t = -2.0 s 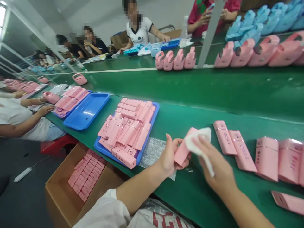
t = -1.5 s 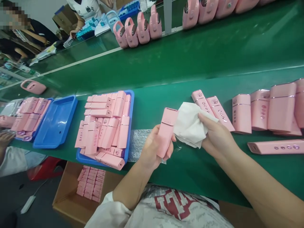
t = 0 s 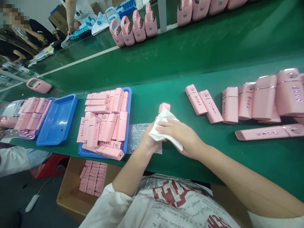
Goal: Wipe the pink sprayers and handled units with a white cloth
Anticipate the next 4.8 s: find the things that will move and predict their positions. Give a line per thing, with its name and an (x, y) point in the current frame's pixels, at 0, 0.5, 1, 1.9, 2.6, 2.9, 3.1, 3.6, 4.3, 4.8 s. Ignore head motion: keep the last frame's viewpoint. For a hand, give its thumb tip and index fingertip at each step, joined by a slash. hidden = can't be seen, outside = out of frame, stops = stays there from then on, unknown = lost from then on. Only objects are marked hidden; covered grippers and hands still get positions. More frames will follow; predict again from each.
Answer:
white cloth: (164, 127) (186, 131) (186, 130) (182, 128) (188, 123) (181, 122) (183, 118) (191, 113) (195, 109) (199, 106)
pink rectangular sprayer: hidden hidden (88, 143) (122, 134) (146, 106) (147, 117) (145, 116) (177, 115) (179, 124) (176, 122)
right hand: (169, 137)/(157, 133) (192, 126)/(181, 120) (187, 116)/(187, 113) (182, 114)/(182, 112) (191, 107)/(188, 106) (187, 108)/(183, 106) (188, 106)/(183, 104) (198, 101)/(193, 96) (205, 97)/(195, 97) (211, 96)/(202, 93)

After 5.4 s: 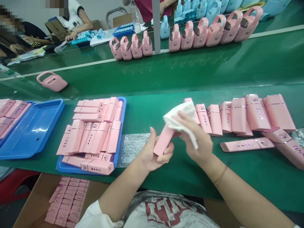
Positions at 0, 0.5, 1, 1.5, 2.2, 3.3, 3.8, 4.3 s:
white cloth: (181, 120) (184, 125) (188, 123) (190, 125) (170, 129) (158, 158) (162, 150) (166, 142)
pink rectangular sprayer: (165, 138) (161, 133) (163, 135) (163, 135) (161, 132) (176, 116) stops
pink unit with handle: (53, 82) (53, 82) (53, 82) (53, 82) (53, 82) (53, 82) (91, 84) (108, 83)
left hand: (156, 127)/(176, 141) (163, 130)/(177, 133) (159, 127)/(177, 133) (162, 128)/(178, 131) (165, 130)/(167, 133) unknown
right hand: (180, 132)/(177, 118) (187, 115)/(182, 113) (193, 115)/(190, 112) (194, 120)/(188, 111) (171, 138)/(160, 131) (159, 154)/(149, 150) unknown

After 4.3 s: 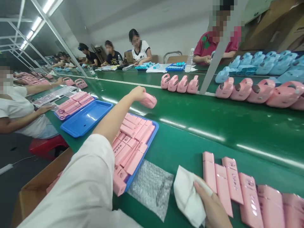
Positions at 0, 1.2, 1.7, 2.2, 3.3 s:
white cloth: (189, 196) hidden (174, 194) (205, 187) (206, 190)
pink unit with handle: (148, 100) (163, 203) (165, 199) outside (175, 220)
left hand: (144, 98)/(145, 96) (165, 164)/(170, 163) (166, 164)/(168, 164) (167, 177)/(171, 171) (168, 173)/(169, 170)

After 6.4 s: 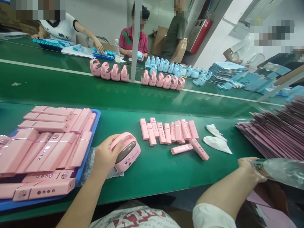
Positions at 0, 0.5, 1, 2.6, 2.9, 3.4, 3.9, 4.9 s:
white cloth: (252, 165) hidden hidden (131, 144) (131, 142) hidden hidden (146, 136)
pink unit with handle: (126, 153) (127, 152) (128, 153) (124, 149) (126, 150) (131, 148) stops
clear plastic bottle: (281, 171) (251, 162) (229, 156) (229, 156) hidden hidden hidden hidden
left hand: (123, 139)/(123, 138) (124, 139)/(123, 138) (125, 140)/(125, 138) (123, 137)/(123, 135) (123, 137)/(125, 134) stops

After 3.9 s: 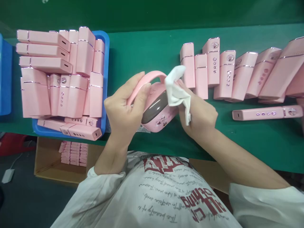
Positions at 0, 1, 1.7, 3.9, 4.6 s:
white cloth: hidden (189, 82) (163, 103) (183, 25) (196, 39)
pink rectangular sprayer: (188, 65) (188, 65) (188, 65) outside hidden
pink unit with handle: (157, 103) (159, 105) (150, 97) outside outside
left hand: (147, 88)/(150, 74) (147, 94)/(146, 76) (144, 87)/(143, 72) outside (70, 52)/outside

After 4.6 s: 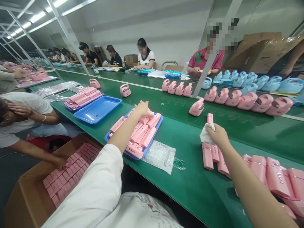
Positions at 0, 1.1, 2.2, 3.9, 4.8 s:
white cloth: (207, 134) (167, 126) (178, 149) (194, 144) (204, 147)
pink rectangular sprayer: (149, 113) (156, 130) hidden (180, 157) (181, 149)
left hand: (154, 117)/(148, 102) (153, 122)/(156, 117) unknown
right hand: (206, 127)/(206, 129) (164, 124)/(162, 118) (178, 157)/(171, 147) (187, 153)/(183, 143) (207, 148)/(203, 140)

